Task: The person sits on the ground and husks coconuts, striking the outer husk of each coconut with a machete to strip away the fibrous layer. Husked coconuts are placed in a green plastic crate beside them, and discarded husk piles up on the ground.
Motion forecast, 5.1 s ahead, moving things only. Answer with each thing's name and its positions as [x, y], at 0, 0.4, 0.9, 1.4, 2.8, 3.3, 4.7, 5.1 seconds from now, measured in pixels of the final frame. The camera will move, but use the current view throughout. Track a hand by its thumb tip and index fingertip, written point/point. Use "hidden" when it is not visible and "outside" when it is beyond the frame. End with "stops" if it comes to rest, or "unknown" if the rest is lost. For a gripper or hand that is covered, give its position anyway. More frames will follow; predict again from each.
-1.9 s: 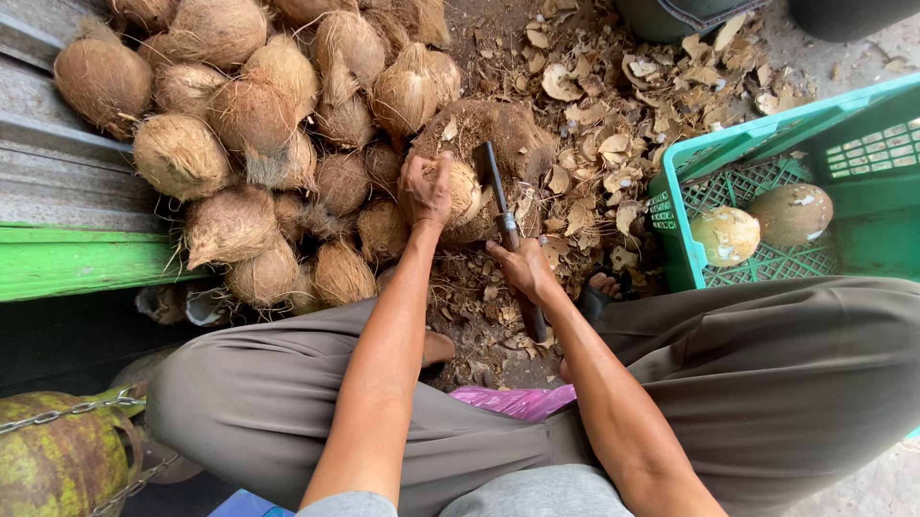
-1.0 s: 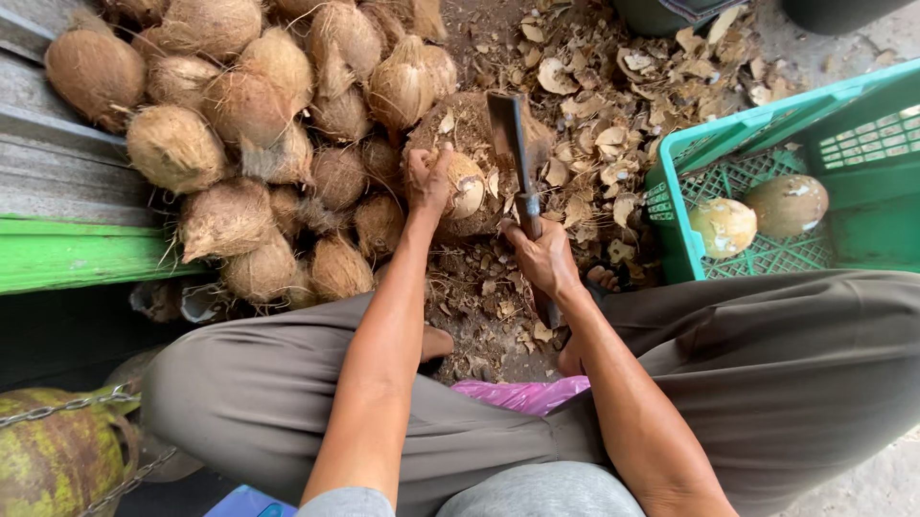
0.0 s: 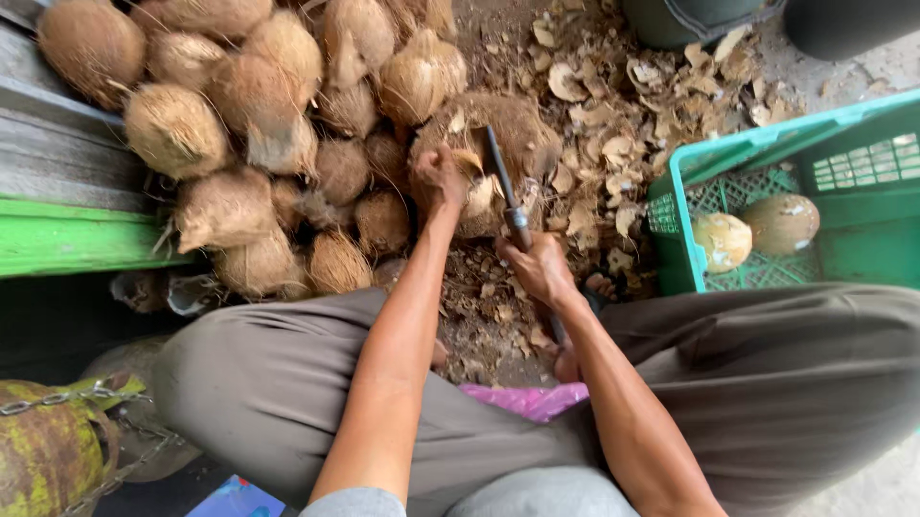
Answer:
machete with wooden handle: [516, 218] [511, 216] [519, 204] [504, 218] [510, 217] [506, 217] [512, 216] [535, 198]
left hand: [437, 134]/[446, 154] [443, 139]/[447, 158] [437, 144]/[442, 167] [436, 146]/[438, 166] [444, 133]/[451, 155] [439, 140]/[440, 161] [446, 143]/[432, 134] [434, 140]/[437, 148]
right hand: [500, 237]/[517, 259] [495, 238]/[510, 258] [497, 222]/[513, 246] [502, 244]/[504, 255] [499, 238]/[504, 253] [499, 238]/[512, 255] [496, 244]/[511, 259] [505, 213]/[520, 244]

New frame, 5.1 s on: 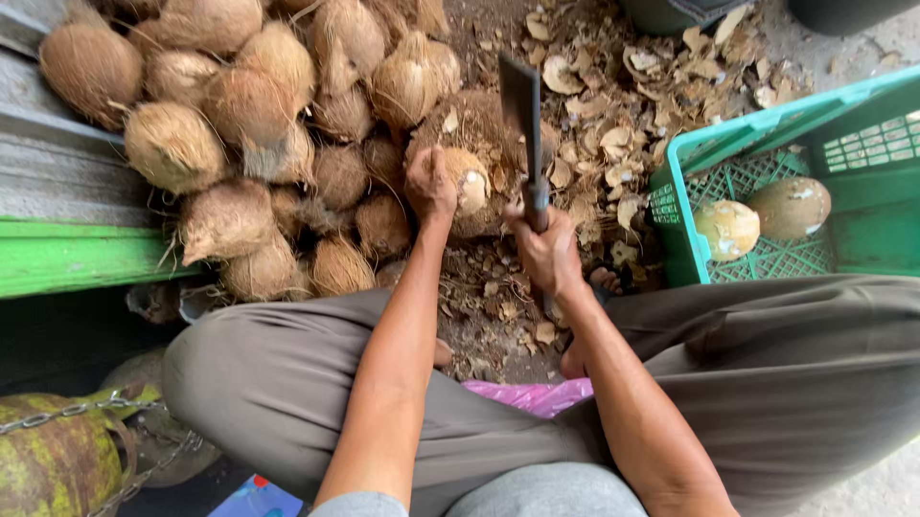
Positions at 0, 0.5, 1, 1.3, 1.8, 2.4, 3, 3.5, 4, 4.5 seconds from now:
machete with wooden handle: [536, 194] [521, 211] [509, 204] [507, 214] [527, 205] [508, 211] [515, 204] [511, 219] [516, 214] [519, 206]
left hand: [433, 140]/[438, 148] [435, 138]/[437, 145] [440, 135]/[440, 147] [439, 142]/[436, 150] [437, 143]/[434, 154] [438, 135]/[433, 148] [452, 144]/[421, 149] [432, 138]/[439, 149] [443, 146]/[452, 156] [434, 146]/[448, 155]
right hand: [507, 211]/[523, 241] [502, 218]/[505, 234] [495, 227]/[508, 247] [502, 243]/[512, 255] [505, 212]/[516, 233] [497, 234]/[503, 247] [498, 227]/[514, 244] [500, 241]/[514, 257] [496, 237]/[508, 253] [498, 222]/[512, 244]

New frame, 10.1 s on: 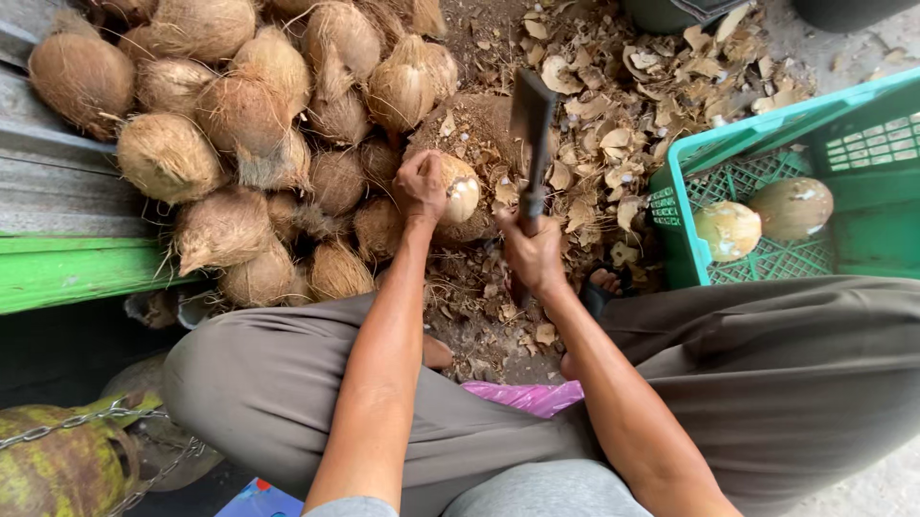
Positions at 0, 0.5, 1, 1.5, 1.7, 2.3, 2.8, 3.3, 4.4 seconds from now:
machete with wooden handle: [532, 201] [527, 198] [503, 223] [589, 172] [549, 184] [506, 214] [499, 209] [497, 206] [518, 208]
left hand: [431, 153]/[438, 160] [431, 152]/[439, 172] [449, 153]/[430, 155] [450, 153]/[432, 139] [435, 137]/[438, 145] [438, 134]/[439, 143] [438, 135]/[439, 150] [434, 138]/[444, 152] [449, 147]/[453, 158]
right hand: [504, 217]/[511, 242] [502, 225]/[508, 243] [489, 251]/[498, 266] [558, 192]/[565, 206] [526, 208]/[534, 224] [505, 219]/[500, 232] [493, 234]/[503, 248] [492, 219]/[503, 243] [507, 233]/[513, 245]

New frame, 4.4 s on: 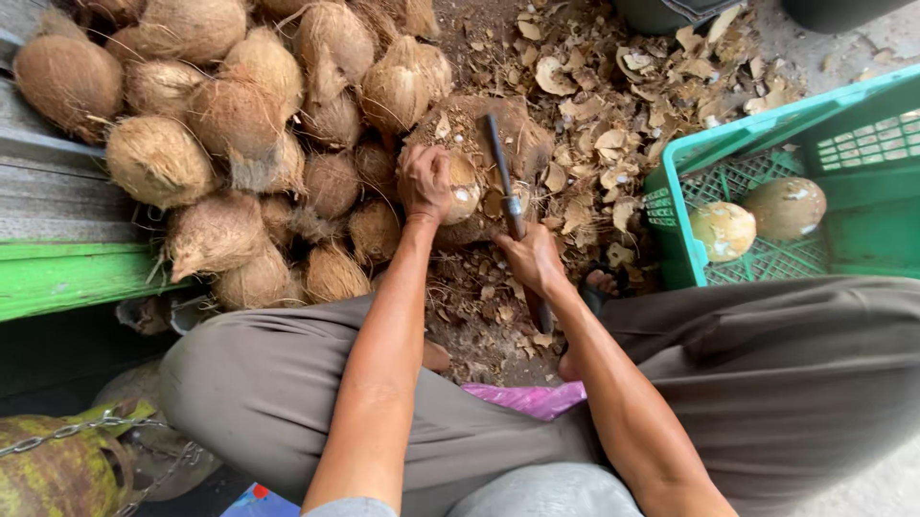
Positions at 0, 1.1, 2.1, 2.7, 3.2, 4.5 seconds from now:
left hand: [442, 146]/[446, 157] [428, 147]/[429, 147] [435, 160]/[437, 156] [436, 141]/[439, 139] [435, 148]/[439, 145] [436, 142]/[433, 154]
right hand: [501, 232]/[507, 243] [499, 225]/[516, 243] [503, 224]/[520, 245] [502, 239]/[522, 253] [493, 248]/[508, 257] [493, 225]/[509, 242]

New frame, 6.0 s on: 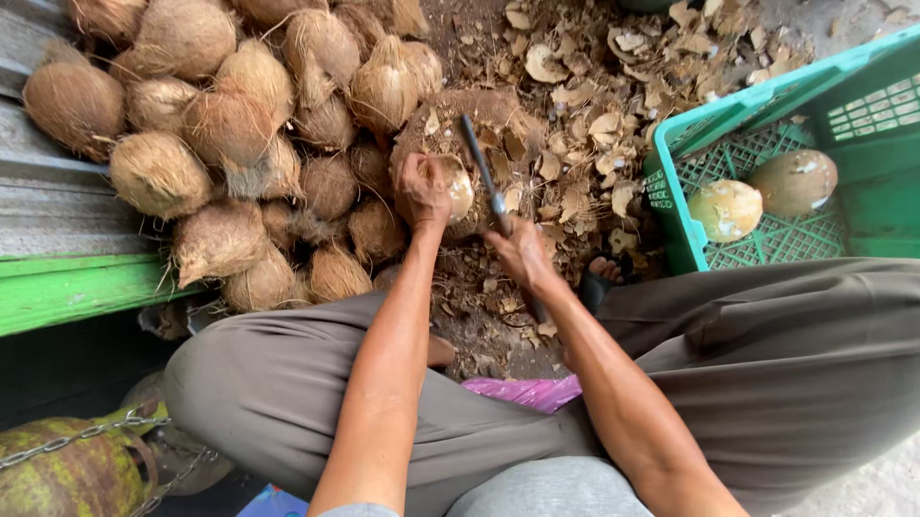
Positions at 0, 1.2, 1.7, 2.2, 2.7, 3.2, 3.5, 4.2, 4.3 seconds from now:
machete with wooden handle: [497, 205] [501, 209] [516, 200] [516, 190] [495, 216] [523, 202] [506, 212] [513, 218] [512, 217]
left hand: [433, 144]/[431, 162] [437, 162]/[433, 160] [423, 163]/[424, 156] [425, 150]/[411, 142] [418, 161]/[428, 170] [431, 165]/[431, 161] [441, 165]/[434, 167] [427, 165]/[425, 164] [428, 156]/[426, 169]
right hand: [489, 229]/[499, 245] [491, 227]/[502, 241] [491, 223]/[505, 241] [497, 217]/[517, 233] [491, 240]/[501, 253] [513, 229]/[528, 247] [504, 240]/[510, 255] [509, 241]/[524, 249] [506, 239]/[523, 253]

